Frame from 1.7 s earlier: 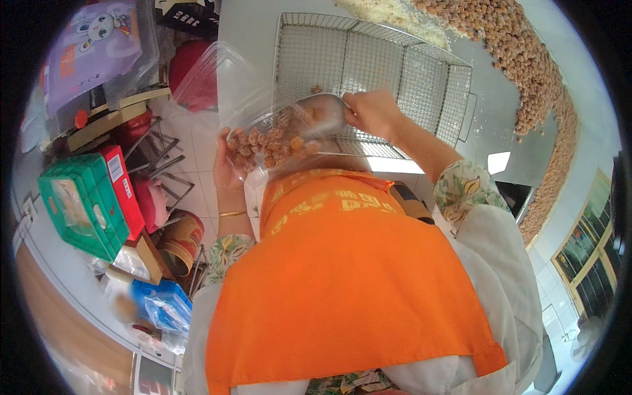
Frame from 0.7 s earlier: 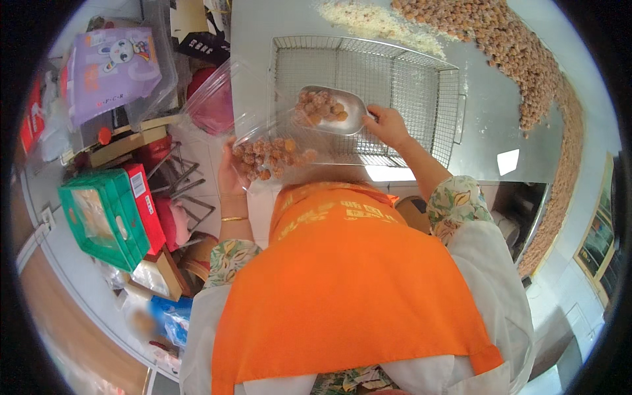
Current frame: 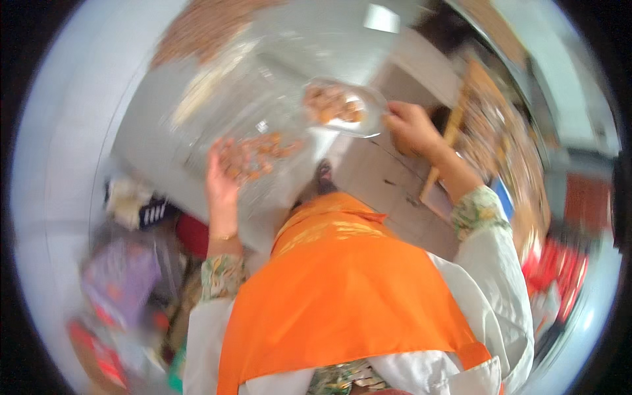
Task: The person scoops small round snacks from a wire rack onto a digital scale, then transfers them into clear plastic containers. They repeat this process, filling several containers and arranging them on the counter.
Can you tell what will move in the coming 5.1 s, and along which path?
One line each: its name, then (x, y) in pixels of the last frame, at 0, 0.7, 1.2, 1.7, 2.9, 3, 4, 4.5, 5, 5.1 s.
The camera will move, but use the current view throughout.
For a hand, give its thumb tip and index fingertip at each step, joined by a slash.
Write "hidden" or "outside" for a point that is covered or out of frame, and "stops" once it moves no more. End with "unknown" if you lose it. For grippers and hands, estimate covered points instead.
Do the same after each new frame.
clear plastic clamshell container of snacks: (255, 148) (289, 128) (336, 151) (350, 153) (260, 185) (260, 185) hidden hidden hidden hidden
metal scoop: (346, 109) (346, 191) (376, 190) (391, 193) (184, 116) (178, 114) (142, 62) (129, 67) (120, 65) (118, 67)
left hand: (208, 155)/(217, 144) (297, 105)/(310, 109) (348, 125)/(356, 129) (349, 130)/(349, 119) (111, 212)/(104, 216) (113, 213)/(108, 216) (121, 208)/(113, 220) (120, 211)/(113, 224) stops
right hand: (381, 119)/(380, 115) (357, 223)/(363, 226) (382, 217)/(389, 217) (405, 215)/(414, 218) (195, 135)/(196, 144) (188, 131)/(189, 140) (147, 62)/(151, 66) (134, 71)/(138, 75) (125, 66)/(130, 70) (125, 66)/(130, 70)

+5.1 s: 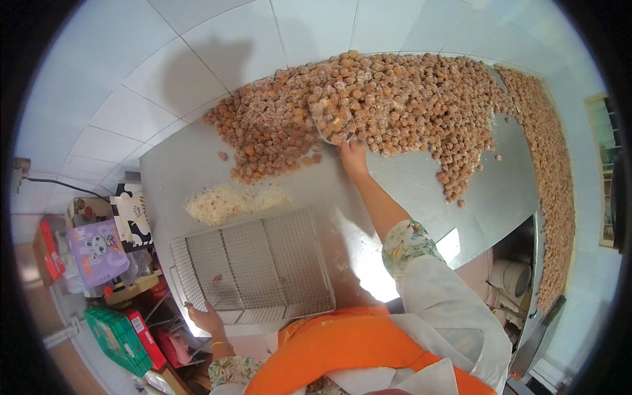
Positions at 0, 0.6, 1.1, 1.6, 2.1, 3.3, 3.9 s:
metal scoop: (332, 118) (325, 214) (318, 221) (385, 175) (345, 137) (305, 246) (333, 165)
left hand: (205, 303)/(184, 305) (213, 293)/(193, 293) (215, 289)/(194, 288) (206, 302)/(191, 308) (206, 312)/(197, 318) (208, 300)/(185, 309) (206, 300)/(183, 302)
right hand: (342, 139)/(340, 148) (357, 228)/(361, 238) (353, 247)/(364, 247) (394, 192)/(392, 202) (353, 155)/(354, 163) (338, 255)/(352, 253) (346, 178)/(346, 189)

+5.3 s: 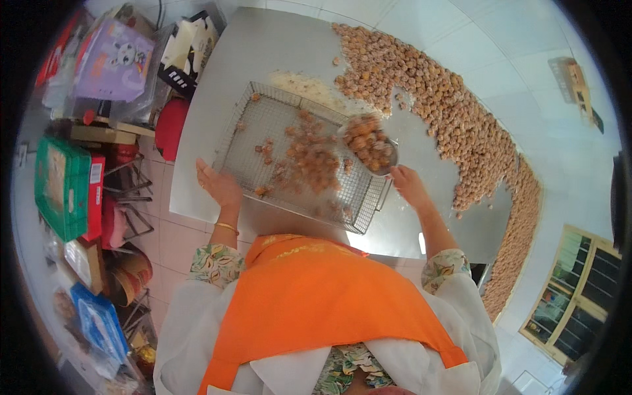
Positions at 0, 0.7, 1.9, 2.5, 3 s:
metal scoop: (371, 145) (422, 180) (454, 182) (421, 166) (374, 149)
left hand: (221, 171)/(199, 159) (219, 165)/(197, 155) (219, 178)/(190, 185) (200, 176)/(185, 175) (221, 174)/(202, 174)
right hand: (390, 167)/(389, 179) (424, 205)/(413, 213) (451, 193)/(442, 196) (428, 190)/(419, 196) (400, 170)/(402, 175)

